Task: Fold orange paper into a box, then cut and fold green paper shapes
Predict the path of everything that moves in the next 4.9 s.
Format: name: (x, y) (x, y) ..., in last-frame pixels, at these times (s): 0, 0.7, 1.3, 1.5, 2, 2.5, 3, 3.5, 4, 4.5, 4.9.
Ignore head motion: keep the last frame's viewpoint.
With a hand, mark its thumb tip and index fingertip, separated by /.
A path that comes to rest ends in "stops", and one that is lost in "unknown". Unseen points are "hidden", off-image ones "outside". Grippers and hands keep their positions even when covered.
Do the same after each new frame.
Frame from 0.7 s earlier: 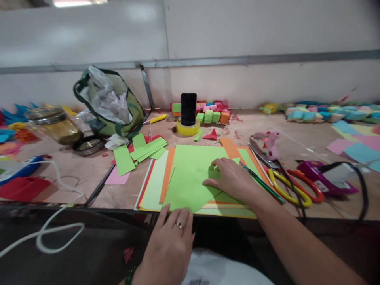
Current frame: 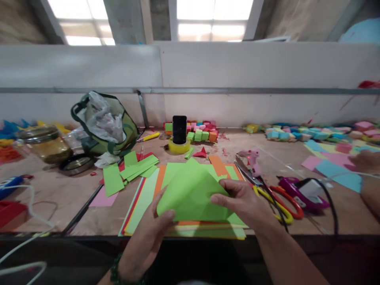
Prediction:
green paper sheet with diagonal crease: (193, 194) (198, 199) (198, 197) (197, 194) (199, 191) (198, 196) (198, 195) (197, 191) (200, 196) stops
left hand: (175, 209)/(171, 188) (180, 204)/(182, 198) (181, 198)/(178, 184) (185, 197)/(181, 181) (189, 216)/(187, 197) (203, 230)/(191, 201) (204, 239)/(194, 201) (207, 243)/(194, 201) (198, 232)/(185, 198) (198, 240)/(187, 200) (196, 243)/(186, 201)
right hand: (209, 196)/(225, 201) (214, 189)/(218, 196) (213, 185)/(215, 192) (210, 185)/(214, 192) (209, 184)/(212, 192) (210, 186)/(211, 192) (211, 189)/(213, 193) (206, 219)/(200, 223) (244, 231)/(226, 235) (220, 199)/(209, 195) (207, 192)/(216, 187)

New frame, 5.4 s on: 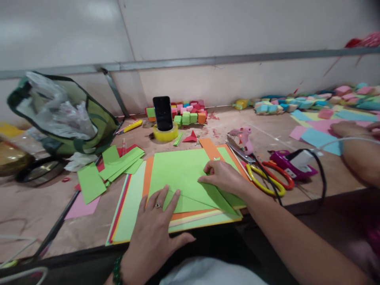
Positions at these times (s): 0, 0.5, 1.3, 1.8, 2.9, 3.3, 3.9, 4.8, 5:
green paper sheet with diagonal crease: (194, 184) (194, 184) (194, 182) (194, 184) (192, 182) (191, 181) (192, 180) (193, 201) (190, 190)
left hand: (190, 233)/(179, 192) (192, 231)/(178, 190) (207, 238)/(191, 192) (213, 236)/(195, 192) (211, 245)/(200, 194) (199, 234)/(178, 191) (198, 234)/(179, 190) (165, 220)/(179, 208) (166, 204)/(171, 199)
right hand: (200, 179)/(206, 174) (201, 175)/(205, 167) (203, 175)/(203, 165) (202, 188)/(200, 182) (201, 186)/(195, 178) (202, 183)/(201, 176) (198, 173)/(203, 171) (219, 205)/(203, 203) (209, 198)/(211, 203)

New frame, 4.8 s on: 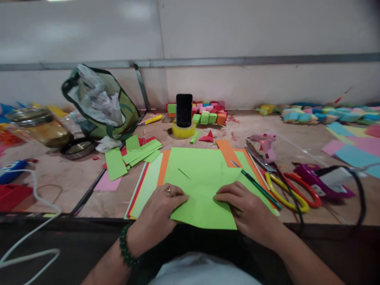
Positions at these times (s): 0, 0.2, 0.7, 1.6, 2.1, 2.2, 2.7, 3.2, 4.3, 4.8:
green paper sheet with diagonal crease: (205, 198) (204, 187) (203, 184) (202, 183) (203, 182) (203, 183) (203, 183) (203, 183) stops
left hand: (177, 210)/(191, 201) (179, 195)/(184, 192) (184, 183)/(175, 188) (183, 184)/(181, 173) (184, 184)/(181, 174) (184, 184)/(182, 174) (184, 184)/(181, 174) (183, 186)/(180, 164) (182, 202)/(188, 199) (187, 209)/(193, 196)
right hand: (231, 207)/(215, 202) (223, 198)/(224, 203) (218, 190)/(220, 177) (218, 188)/(221, 171) (220, 188)/(222, 172) (221, 187)/(221, 172) (221, 189)/(221, 174) (220, 190)/(221, 176) (216, 205)/(207, 201) (212, 203)/(200, 198)

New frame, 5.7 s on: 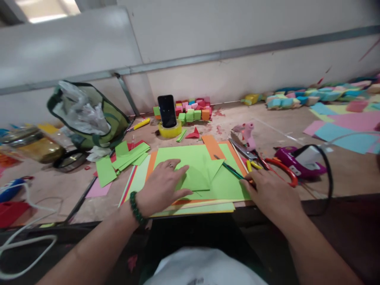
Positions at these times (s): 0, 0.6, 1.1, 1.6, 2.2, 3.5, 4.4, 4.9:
green paper sheet with diagonal crease: (196, 174) (196, 177) (195, 186) (198, 181) (197, 183) (200, 182) hidden hidden
green craft knife: (235, 172) (274, 171) (238, 194) (235, 206) (236, 209) (221, 210) (213, 211) (206, 214)
left hand: (189, 191)/(186, 168) (194, 194)/(187, 164) (192, 184)/(188, 186) (193, 193)/(205, 179) (193, 194)/(205, 180) (192, 191)/(202, 176) unknown
right hand: (245, 179)/(249, 183) (282, 187)/(280, 175) (252, 204)/(250, 201) (249, 213)/(245, 209) (250, 216)/(246, 213) (238, 217)/(236, 216) (230, 217)/(227, 216) (223, 218)/(221, 219)

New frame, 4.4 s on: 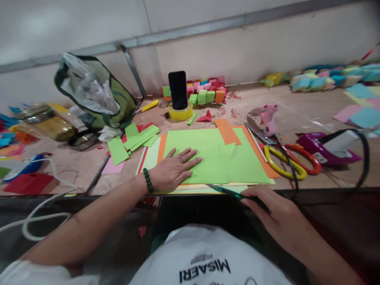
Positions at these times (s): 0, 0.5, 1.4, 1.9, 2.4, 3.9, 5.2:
green paper sheet with diagonal crease: hidden hidden (214, 164) (215, 165) (211, 164) (203, 162) (193, 165)
green craft knife: (229, 192) (218, 195) (217, 191) (210, 194) (250, 152) (230, 147) (230, 147)
right hand: (244, 200)/(241, 198) (238, 200)/(235, 200) (238, 199)/(235, 199) (230, 198)/(228, 198) (264, 174)/(259, 167) (231, 178)/(227, 170) (212, 160)/(217, 146)

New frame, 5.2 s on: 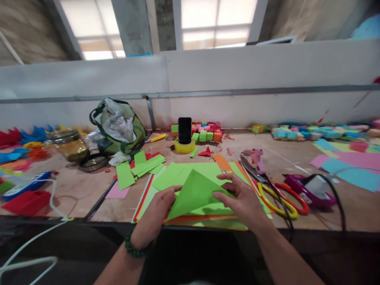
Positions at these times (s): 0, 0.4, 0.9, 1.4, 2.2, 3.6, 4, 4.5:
green paper sheet with diagonal crease: (197, 194) (191, 186) (196, 194) (192, 210) (187, 200) (199, 192) (200, 197) (199, 208)
left hand: (181, 192)/(185, 188) (182, 203)/(180, 208) (186, 201)/(186, 210) (184, 193)/(179, 203) (177, 179)/(174, 187) (190, 191)/(185, 193) (192, 195)/(187, 182) (199, 194)/(195, 201)
right hand: (214, 191)/(217, 178) (221, 187)/(227, 172) (224, 190)/(228, 178) (221, 198)/(223, 188) (214, 203)/(203, 195) (205, 192)/(210, 185) (200, 193)/(213, 196) (203, 198)/(209, 205)

